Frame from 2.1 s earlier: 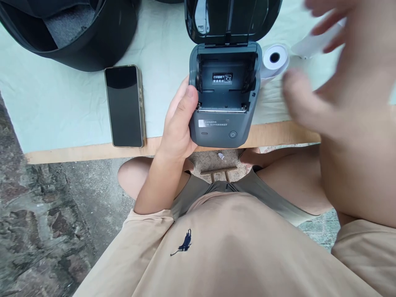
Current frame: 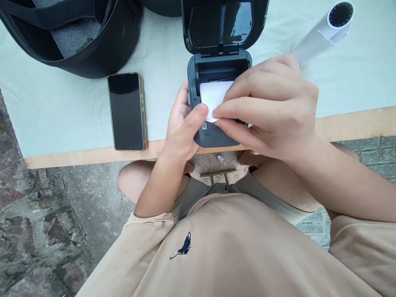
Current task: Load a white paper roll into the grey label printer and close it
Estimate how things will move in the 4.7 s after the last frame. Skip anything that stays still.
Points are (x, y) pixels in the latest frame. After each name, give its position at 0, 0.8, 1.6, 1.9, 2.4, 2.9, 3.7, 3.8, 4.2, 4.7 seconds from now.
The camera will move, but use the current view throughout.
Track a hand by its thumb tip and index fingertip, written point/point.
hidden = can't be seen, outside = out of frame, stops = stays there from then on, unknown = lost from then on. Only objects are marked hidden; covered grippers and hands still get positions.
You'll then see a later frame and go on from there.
grey label printer: (218, 95) (213, 93) (222, 92) (222, 95) (222, 100) (223, 99) (226, 101) (226, 99) (227, 99) (223, 99)
white paper roll: (217, 97) (215, 99) (224, 108) (226, 125) (225, 135) (226, 134) (223, 135) (223, 135) (229, 102) (227, 103)
left hand: (203, 95)/(209, 80) (214, 109)/(200, 78) (220, 134)/(205, 79) (218, 128)/(203, 78) (208, 106)/(213, 84) (173, 88)/(213, 81) (176, 86)/(212, 81) (176, 84)/(212, 81) (204, 106)/(214, 83) (200, 99)/(215, 84)
right hand: (224, 122)/(223, 116) (230, 109)/(230, 44) (252, 89)/(244, 44) (249, 97)/(237, 54) (233, 113)/(227, 51) (231, 112)/(227, 51) (235, 137)/(230, 42) (236, 131)/(235, 34) unknown

